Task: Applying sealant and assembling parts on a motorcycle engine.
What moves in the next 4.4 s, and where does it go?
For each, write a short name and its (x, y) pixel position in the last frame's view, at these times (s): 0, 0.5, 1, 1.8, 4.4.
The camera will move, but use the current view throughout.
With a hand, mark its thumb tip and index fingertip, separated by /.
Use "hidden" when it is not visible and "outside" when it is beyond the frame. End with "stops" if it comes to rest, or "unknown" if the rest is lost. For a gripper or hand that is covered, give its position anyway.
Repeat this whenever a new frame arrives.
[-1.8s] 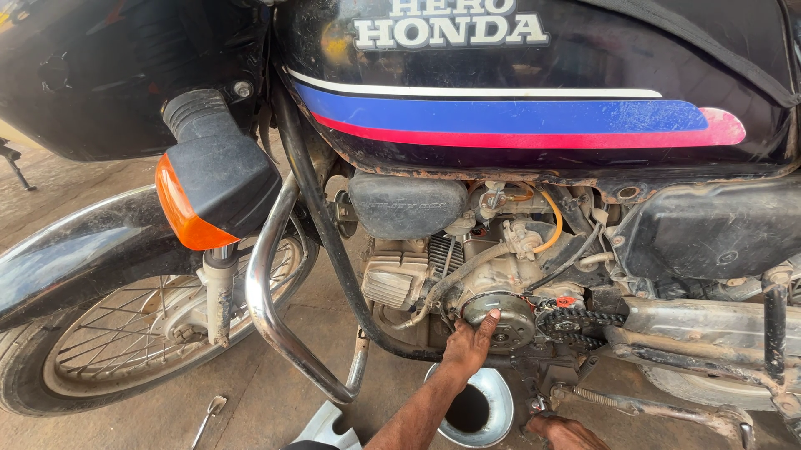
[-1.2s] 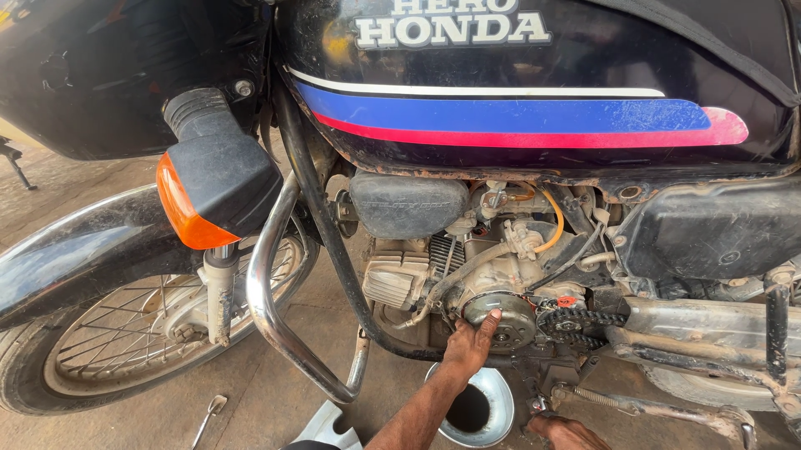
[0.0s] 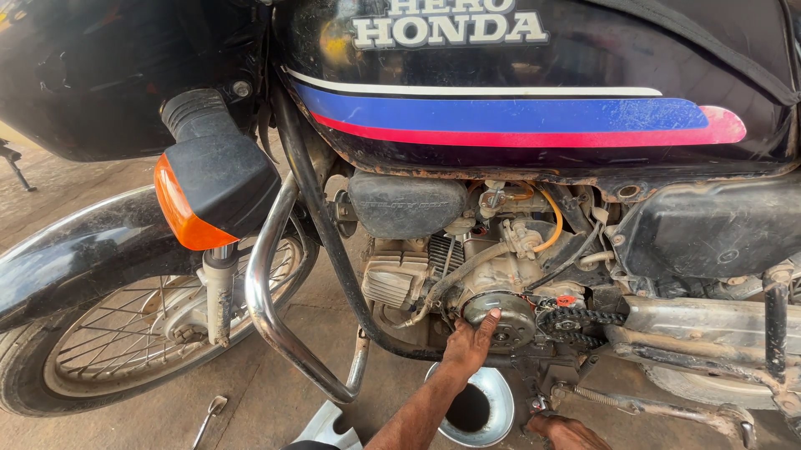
left hand: (498, 312)/(460, 323) (498, 311)/(457, 320) (499, 311)/(456, 323) (499, 312)/(459, 322) (375, 211)/(346, 230)
right hand: (538, 444)/(532, 422) (529, 447)/(533, 423) (535, 441)/(532, 419) (537, 443)/(531, 422) (433, 272)/(442, 233)

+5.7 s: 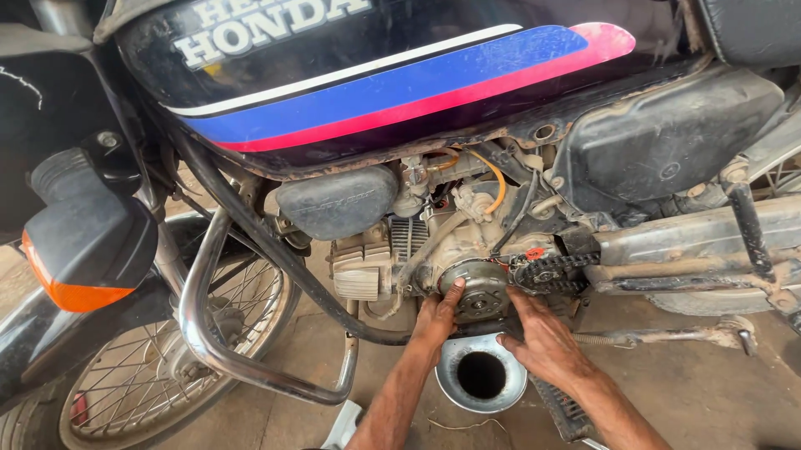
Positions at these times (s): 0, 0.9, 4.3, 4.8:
left hand: (460, 279)/(453, 292) (461, 283)/(454, 289) (464, 301)/(469, 289) (469, 283)/(458, 286)

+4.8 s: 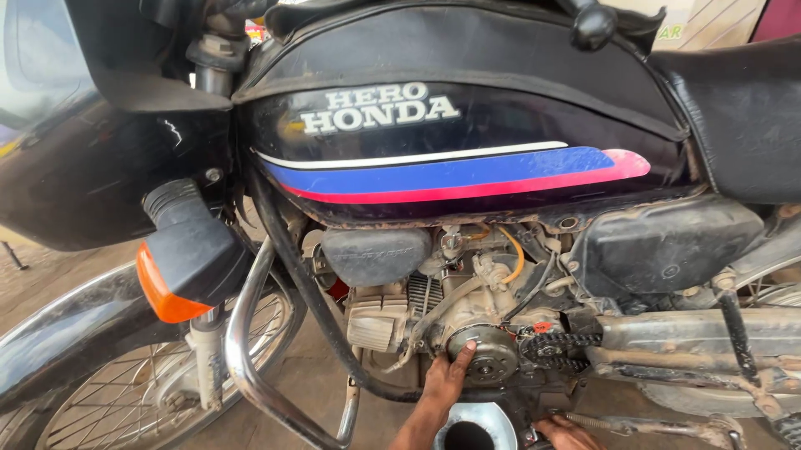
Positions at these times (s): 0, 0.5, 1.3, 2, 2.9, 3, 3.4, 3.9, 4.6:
right hand: (540, 445)/(536, 422) outside/(535, 422) outside/(535, 423) outside/(535, 424) stops

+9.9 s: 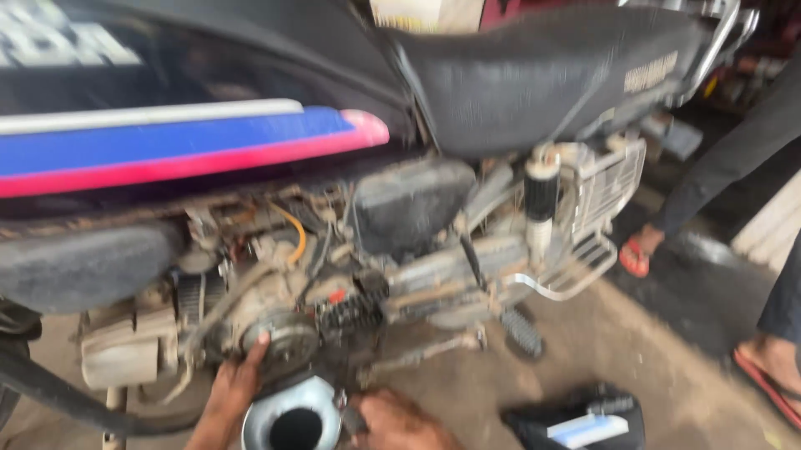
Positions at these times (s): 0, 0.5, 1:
left hand: (262, 346)/(265, 346) (249, 331)/(247, 342) (243, 346)/(237, 341)

